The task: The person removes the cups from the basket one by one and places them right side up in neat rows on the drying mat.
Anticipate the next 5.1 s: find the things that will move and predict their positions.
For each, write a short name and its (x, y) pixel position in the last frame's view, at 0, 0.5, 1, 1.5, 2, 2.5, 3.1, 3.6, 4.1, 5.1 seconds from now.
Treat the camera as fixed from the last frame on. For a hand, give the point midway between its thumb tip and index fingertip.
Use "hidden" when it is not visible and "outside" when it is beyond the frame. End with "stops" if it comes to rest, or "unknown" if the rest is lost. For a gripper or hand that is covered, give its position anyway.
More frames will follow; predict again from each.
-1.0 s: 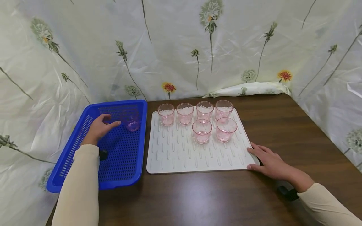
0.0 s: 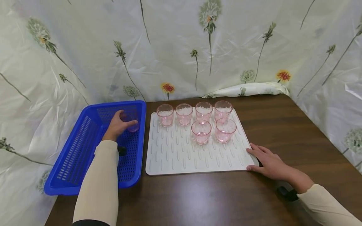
pink transparent cup: (131, 121) (131, 121) (131, 121) (126, 120) (126, 92) (166, 92) (177, 120) (173, 127) (173, 129) (170, 133)
left hand: (138, 115) (140, 117) (139, 117) (136, 115) (133, 85) (173, 87) (184, 115) (180, 124) (180, 126) (177, 130)

